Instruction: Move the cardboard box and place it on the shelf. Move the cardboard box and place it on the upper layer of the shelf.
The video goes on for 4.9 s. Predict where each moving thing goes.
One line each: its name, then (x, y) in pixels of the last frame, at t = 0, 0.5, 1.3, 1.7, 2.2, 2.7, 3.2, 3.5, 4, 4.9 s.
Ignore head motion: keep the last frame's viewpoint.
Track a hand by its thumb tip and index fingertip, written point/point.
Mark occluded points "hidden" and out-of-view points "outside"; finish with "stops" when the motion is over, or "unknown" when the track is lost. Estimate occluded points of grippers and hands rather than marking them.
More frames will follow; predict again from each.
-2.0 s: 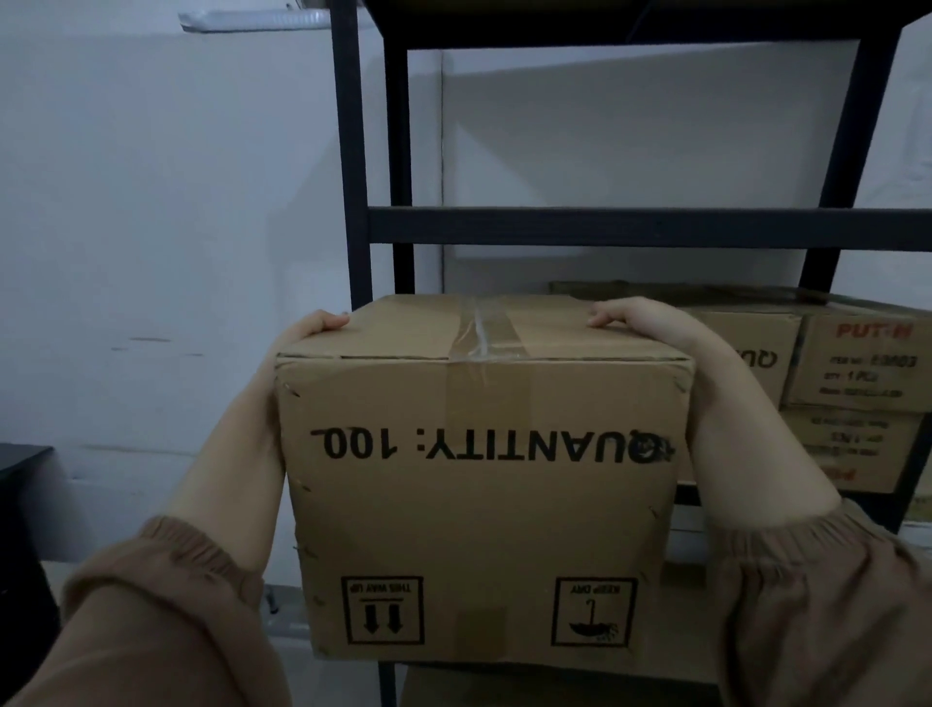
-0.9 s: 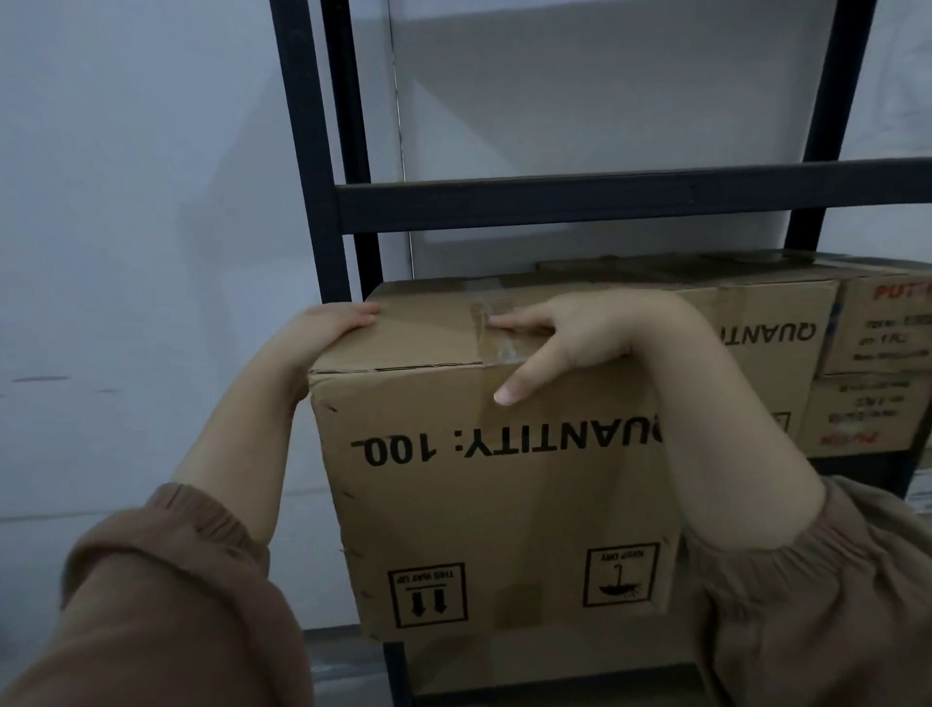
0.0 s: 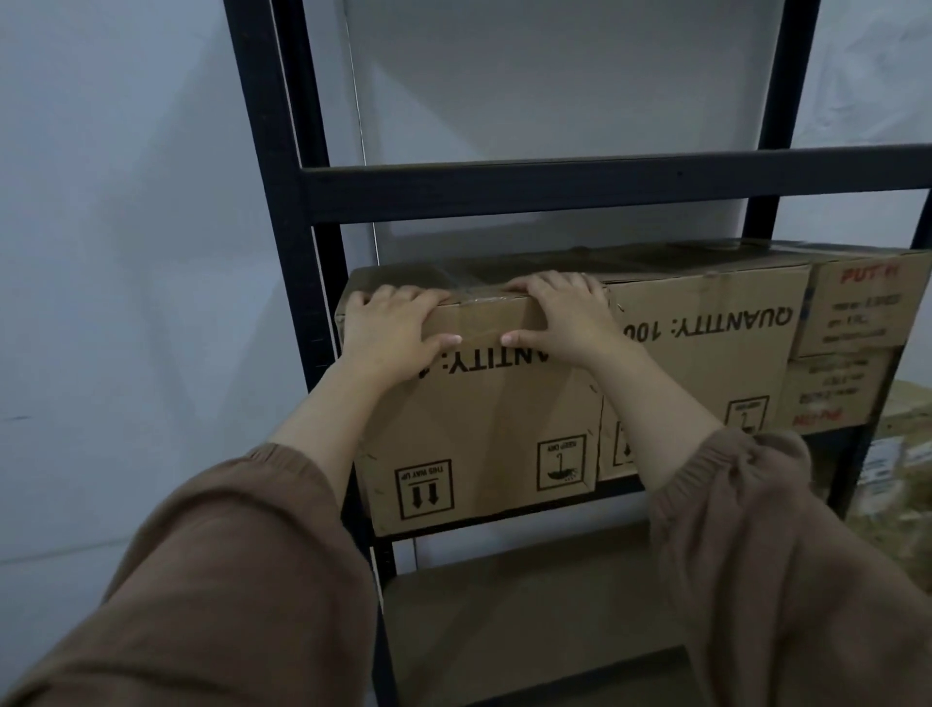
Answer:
large cardboard box printed QUANTITY: 100: (476, 401) (472, 395) (633, 301) stops
small cardboard box with two white labels: (891, 434) (891, 434) (891, 434) (891, 434) (891, 434) (891, 434) (871, 395) (875, 398) (905, 390) outside
left hand: (460, 331)/(445, 286) (455, 324)/(441, 283) (711, 378)/(687, 356) outside outside outside (869, 393)/(835, 394) (858, 395)/(823, 394) (897, 367)/(845, 377) outside/(914, 302)
right hand: (498, 334)/(507, 281) (493, 328)/(510, 277) (806, 402)/(831, 366) outside outside outside (931, 392)/(927, 390) outside/(926, 385) outside outside

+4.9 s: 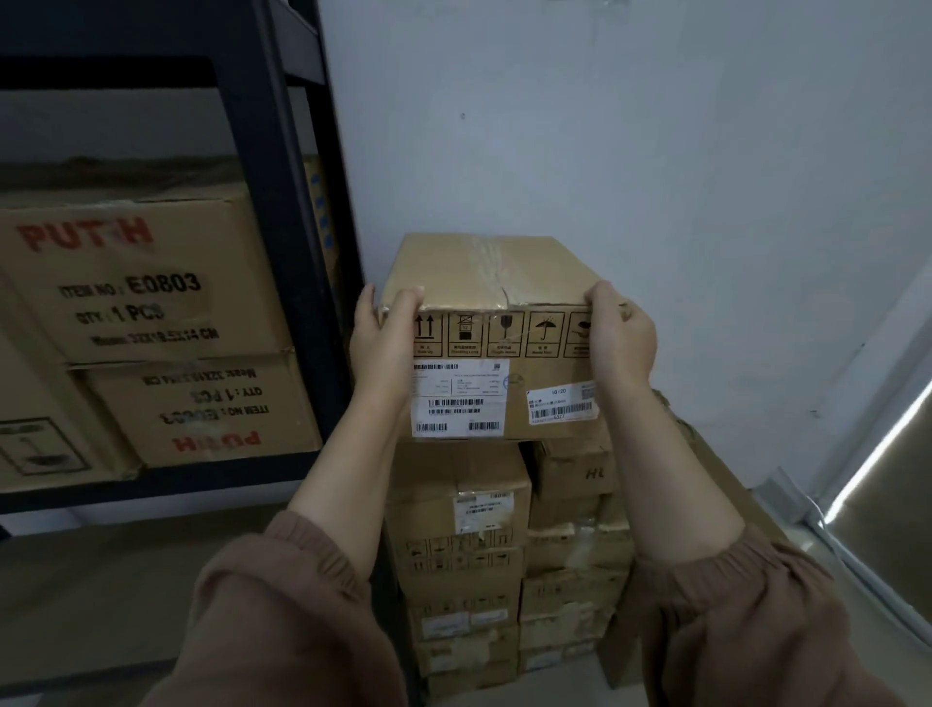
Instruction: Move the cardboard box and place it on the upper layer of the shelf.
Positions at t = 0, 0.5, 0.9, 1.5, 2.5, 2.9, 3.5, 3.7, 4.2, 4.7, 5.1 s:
small cardboard box with two white labels: (498, 335) (475, 296) (331, 223) hidden outside outside outside outside outside outside outside
left hand: (415, 291)/(380, 278) (311, 210)/(337, 208) outside unknown
right hand: (595, 290)/(593, 319) (667, 193)/(664, 218) unknown

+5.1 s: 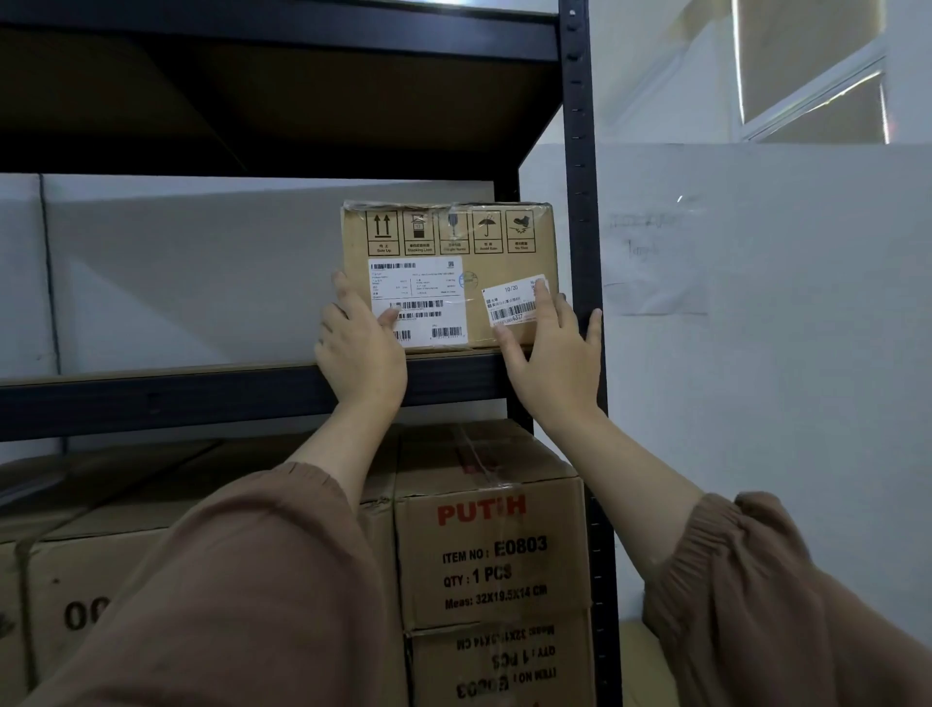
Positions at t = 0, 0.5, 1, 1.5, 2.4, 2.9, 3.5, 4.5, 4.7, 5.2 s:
small cardboard box with one torn white label: (645, 668) (645, 668) (645, 668) (645, 668) outside outside outside (675, 608) (726, 599) (745, 618)
left hand: (389, 305)/(330, 270) (387, 309)/(323, 265) (563, 448)/(509, 404) (748, 601)/(701, 564) outside (671, 704)/(588, 702) (646, 628)/(599, 639) (672, 582)/(644, 571) (726, 590)/(693, 581) (734, 588)/(686, 575)
right hand: (500, 322)/(545, 277) (508, 327)/(541, 290) (633, 435)/(652, 399) (795, 573)/(793, 544) outside/(723, 704) (680, 698)/(709, 686) (689, 627)/(704, 623) (760, 569)/(752, 570) (822, 571)/(820, 566) (814, 585)/(828, 563)

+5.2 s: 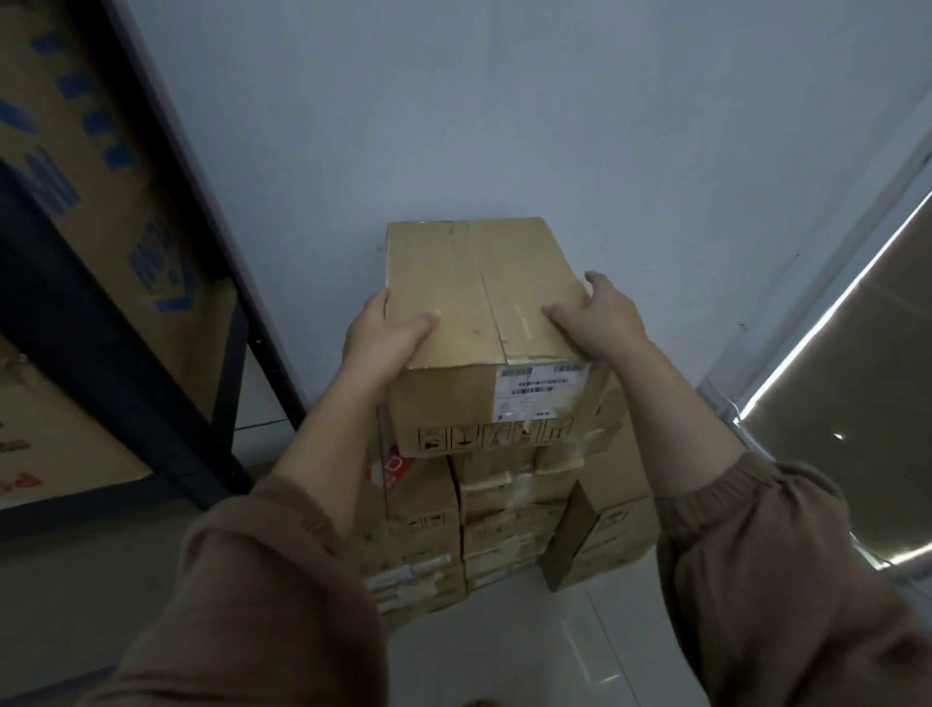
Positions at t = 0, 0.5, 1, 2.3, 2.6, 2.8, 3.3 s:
left hand: (435, 307)/(398, 289) (422, 274)/(401, 257) (415, 278)/(390, 253) unknown
right hand: (548, 299)/(587, 272) (529, 274)/(529, 275) (551, 279)/(543, 275) (579, 422)/(547, 471) unknown

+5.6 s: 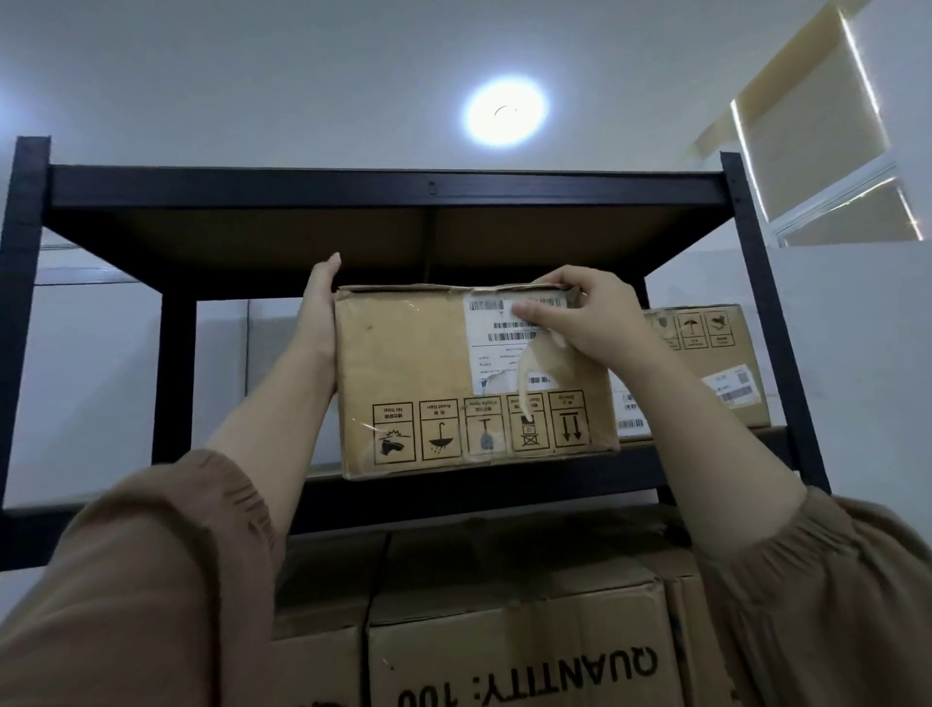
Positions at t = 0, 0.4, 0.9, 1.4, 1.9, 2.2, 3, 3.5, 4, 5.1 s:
small cardboard box with one torn white label: (473, 379) (475, 384) (474, 386) (476, 384) (438, 380) (438, 380) hidden hidden hidden hidden
left hand: (349, 257)/(380, 287) (428, 340)/(385, 320) (426, 346)/(386, 327) (425, 348)/(379, 332) (698, 472)/(644, 438) outside/(890, 610) outside outside outside outside
right hand: (512, 303)/(528, 289) (520, 341)/(535, 301) (533, 380)/(546, 308) (537, 391)/(552, 325) (737, 493)/(737, 424) outside outside outside outside outside

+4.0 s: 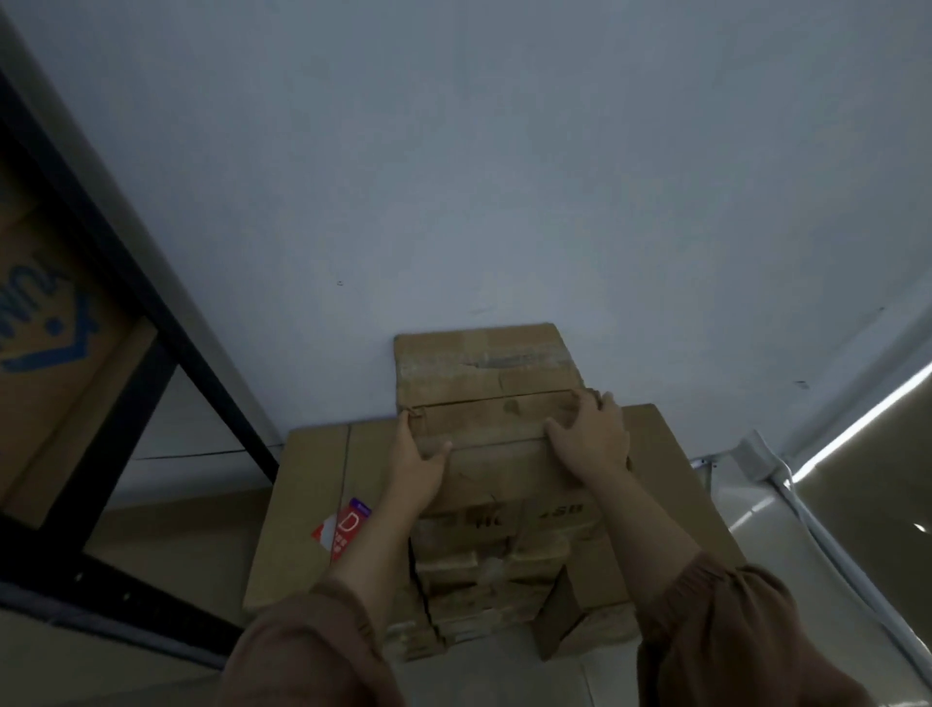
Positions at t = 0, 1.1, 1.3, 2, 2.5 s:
cardboard box with red sticker: (332, 510) (332, 510) (332, 510) (340, 513) (335, 541)
left hand: (450, 436)/(406, 406) (310, 474)/(296, 477) (303, 493)/(285, 498) (313, 526)/(263, 551) (312, 568)/(242, 588)
right hand: (545, 419)/(580, 393) (312, 462)/(331, 420) (325, 499)/(351, 476) (340, 544)/(380, 527) (350, 585)/(405, 559)

